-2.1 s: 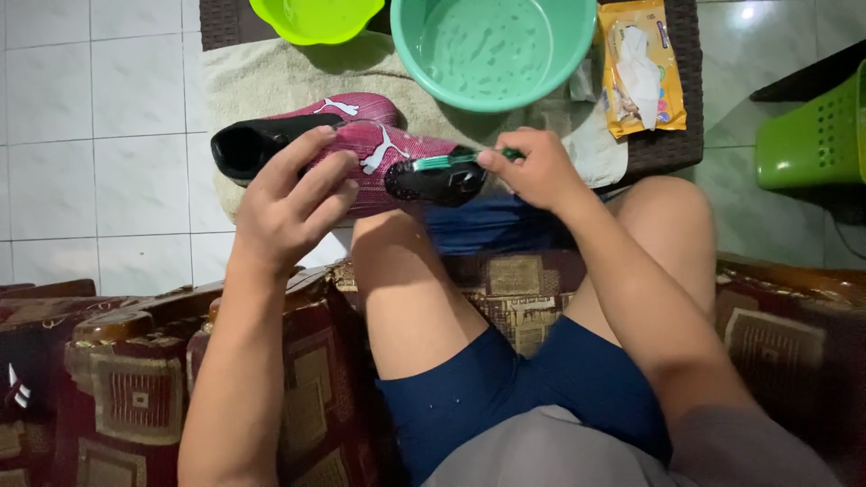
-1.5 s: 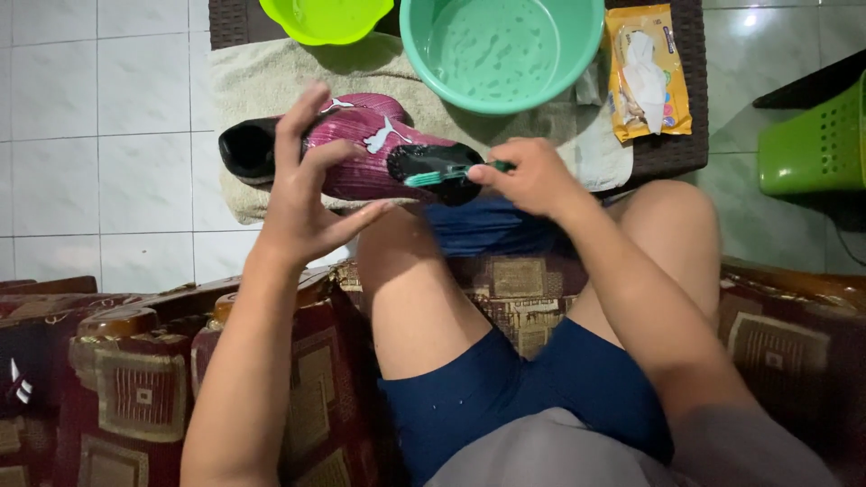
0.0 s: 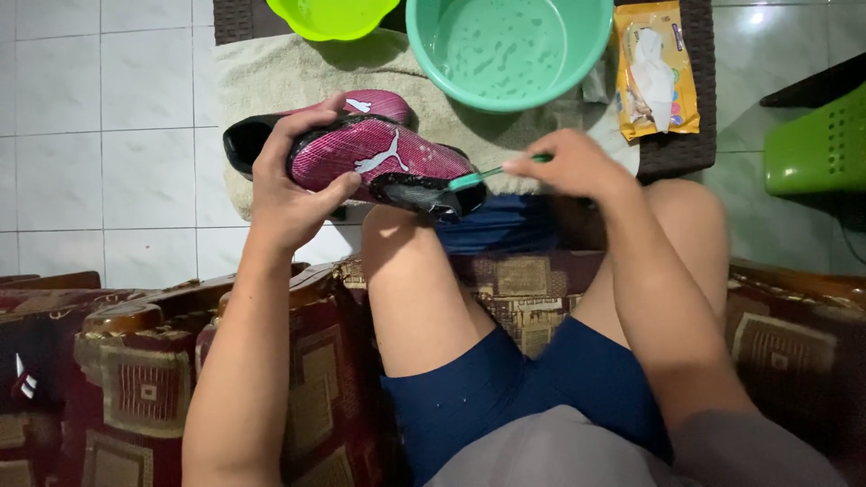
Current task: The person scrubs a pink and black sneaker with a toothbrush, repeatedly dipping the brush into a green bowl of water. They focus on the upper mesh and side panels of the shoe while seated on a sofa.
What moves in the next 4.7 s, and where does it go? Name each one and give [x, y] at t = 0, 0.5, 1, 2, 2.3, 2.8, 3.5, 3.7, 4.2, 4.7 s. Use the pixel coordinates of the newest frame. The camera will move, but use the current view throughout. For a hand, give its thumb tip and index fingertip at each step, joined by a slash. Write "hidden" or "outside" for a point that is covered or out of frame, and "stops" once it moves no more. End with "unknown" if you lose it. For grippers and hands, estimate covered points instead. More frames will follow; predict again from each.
pink and black sneaker: [383, 165] [379, 162] [385, 156] [377, 159] [377, 156] [371, 148] [370, 147] [367, 151] [364, 156] [375, 167]
green toothbrush: [498, 170] [493, 184] [468, 154] [484, 153] [497, 146] [483, 152] [484, 149] [492, 148] [508, 155] [476, 175]
left hand: [369, 173]/[337, 116] [357, 172]/[331, 119] [363, 156]/[330, 119] [343, 147]/[318, 143] [339, 148]/[317, 143] [316, 143]/[300, 143] [310, 145]/[295, 143] [304, 151]/[296, 136] [303, 163]/[291, 94] [313, 171]/[307, 108]
right hand: [503, 170]/[519, 181] [504, 183]/[545, 191] [485, 152]/[517, 182] [492, 159]/[507, 182] [511, 147]/[537, 190] [500, 157]/[516, 194] [502, 155]/[512, 201] [508, 154]/[516, 199] [518, 156]/[536, 199] [487, 174]/[509, 205]

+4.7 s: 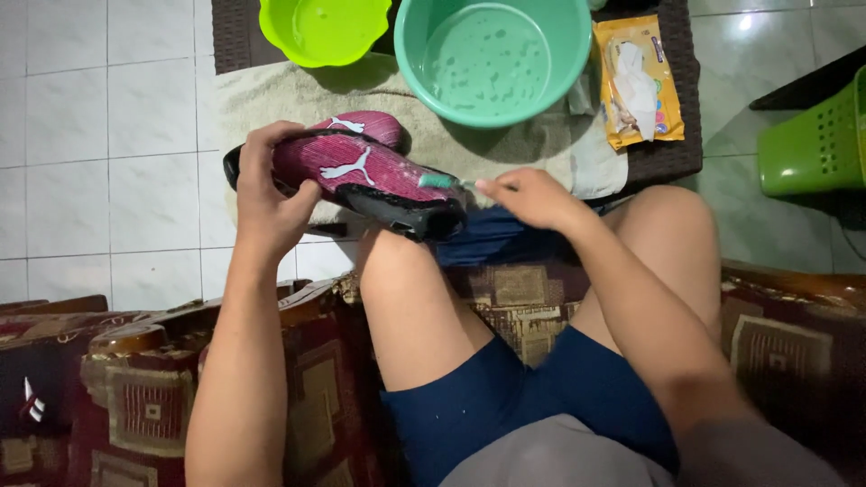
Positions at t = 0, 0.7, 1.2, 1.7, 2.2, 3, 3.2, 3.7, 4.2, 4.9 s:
pink and black sneaker: [368, 180] [388, 190] [385, 183] [395, 197] [375, 190] [385, 195] [383, 189] [381, 178] [376, 179] [387, 178]
green toothbrush: [468, 185] [456, 159] [442, 173] [506, 68] [512, 55] [459, 145] [449, 149] [436, 154] [427, 184] [430, 198]
left hand: [309, 186]/[302, 127] [357, 201]/[339, 141] [356, 192]/[335, 133] [387, 200]/[363, 147] [389, 192]/[336, 137] [399, 200]/[362, 165] [398, 194]/[355, 163] [407, 191]/[348, 143] [402, 191]/[340, 150] [388, 215]/[369, 158]
right hand: [479, 183]/[502, 213] [474, 161]/[493, 197] [457, 172]/[481, 199] [524, 91]/[527, 68] [543, 65]/[532, 55] [469, 134]/[489, 161] [460, 136]/[484, 161] [459, 165]/[462, 194] [447, 203]/[454, 245] [448, 216]/[449, 256]

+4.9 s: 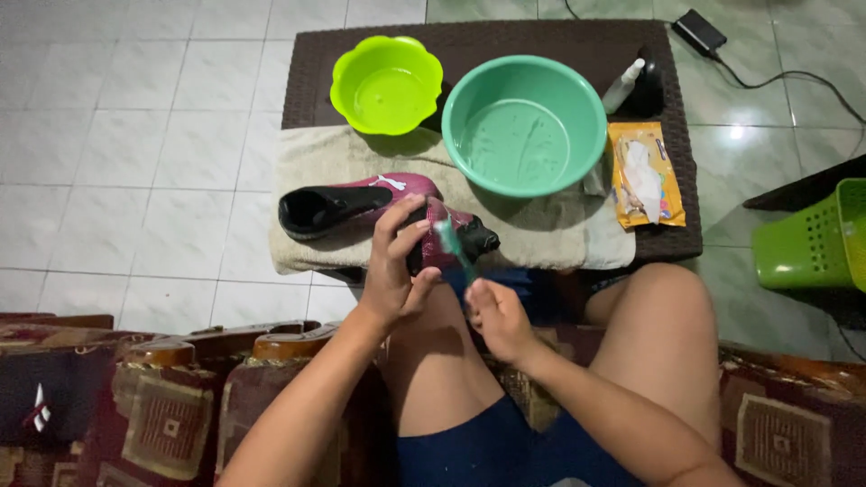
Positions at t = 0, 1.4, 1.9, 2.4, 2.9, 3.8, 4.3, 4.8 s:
pink and black sneaker: [441, 239] [426, 229] [422, 223] [422, 225] [423, 230] [419, 234] [419, 225] [431, 247]
green toothbrush: [463, 261] [450, 269] [444, 271] [465, 241] [475, 239] [450, 256] [460, 245] [479, 251]
left hand: [437, 271]/[429, 221] [429, 264]/[396, 204] [421, 262]/[384, 210] [434, 257]/[385, 220] [433, 264]/[386, 224] [430, 267]/[384, 224] [440, 252]/[387, 231] [425, 235]/[380, 246]
right hand: [479, 279]/[475, 316] [466, 289]/[467, 320] [462, 292]/[457, 327] [478, 261]/[472, 300] [489, 257]/[488, 294] [474, 268]/[487, 308] [469, 263]/[466, 302] [484, 271]/[481, 308]

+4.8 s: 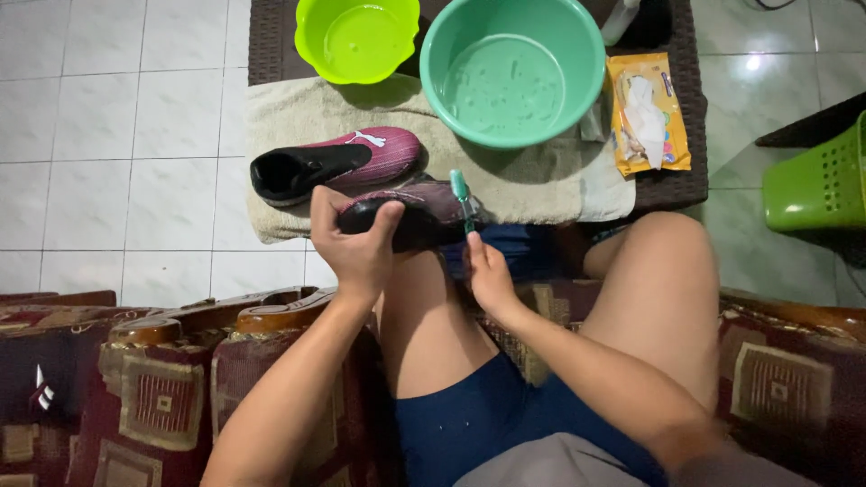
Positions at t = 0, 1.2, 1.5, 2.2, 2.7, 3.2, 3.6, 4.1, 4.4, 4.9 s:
pink and black sneaker: [410, 214] [385, 193] [387, 195] [397, 210] [390, 194] [388, 189] stops
green toothbrush: [467, 212] [458, 211] [472, 195] [514, 92] [499, 177] [510, 183] [502, 187] [520, 183] [514, 185] [505, 198]
left hand: [401, 201]/[355, 215] [362, 180]/[326, 203] [377, 201]/[332, 187] [395, 253]/[394, 186] [394, 230]/[375, 177] [393, 226]/[375, 174] stops
right hand: [473, 233]/[471, 271] [470, 224]/[467, 257] [485, 218]/[483, 238] [542, 87]/[530, 76] [515, 177]/[527, 175] [519, 178]/[563, 196] [509, 184]/[525, 180] [526, 184]/[542, 182] [523, 185]/[536, 184] [514, 198]/[528, 187]

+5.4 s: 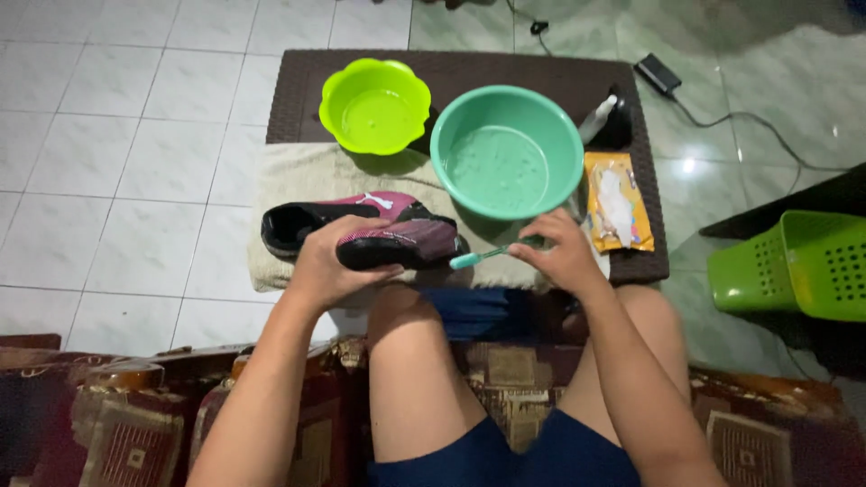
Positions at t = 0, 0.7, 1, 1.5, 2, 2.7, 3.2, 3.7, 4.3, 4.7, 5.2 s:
pink and black sneaker: [401, 242] [417, 251] stops
green toothbrush: [497, 252] [526, 163] [497, 227] [479, 246] [480, 252] [482, 271] [480, 250] [480, 239] [461, 234] [461, 256] [462, 228]
left hand: [396, 275]/[387, 227] [417, 292]/[412, 233] [409, 276]/[405, 227] [399, 273]/[401, 225] [402, 268]/[402, 225] [399, 266]/[398, 227] [400, 269]/[398, 229] [401, 272]/[399, 230] [401, 270]/[398, 230] [403, 272]/[401, 231] [406, 275]/[398, 227]
right hand: [509, 249]/[522, 240] [550, 173]/[552, 168] [518, 226]/[524, 223] [489, 239]/[490, 242] [485, 243]/[488, 248] [497, 265]/[500, 263] [492, 248]/[495, 250] [492, 238]/[493, 248] [477, 243]/[488, 266] [474, 258]/[485, 282] [488, 239]/[490, 254]

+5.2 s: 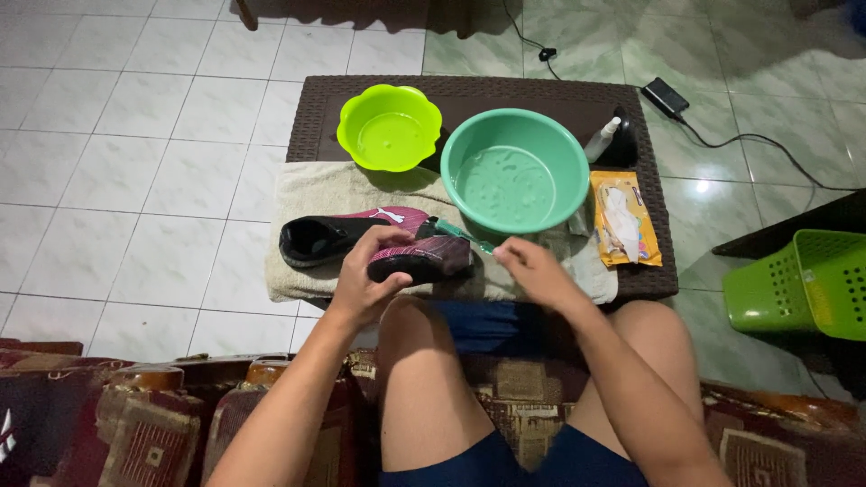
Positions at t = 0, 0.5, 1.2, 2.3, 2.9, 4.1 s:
pink and black sneaker: [422, 256] [436, 258] [425, 254] [405, 251] [414, 256] [414, 250]
green toothbrush: [472, 241] [517, 181] [532, 189] [445, 249] [446, 250] [436, 259]
left hand: [417, 282]/[410, 237] [433, 278]/[408, 245] [434, 259]/[393, 216] [409, 250]/[376, 220] [418, 258]/[390, 235] [422, 255]/[376, 220]
right hand: [497, 251]/[499, 266] [530, 198]/[533, 183] [548, 198]/[553, 196] [462, 271]/[456, 289] [466, 275]/[456, 297] [462, 269]/[468, 303]

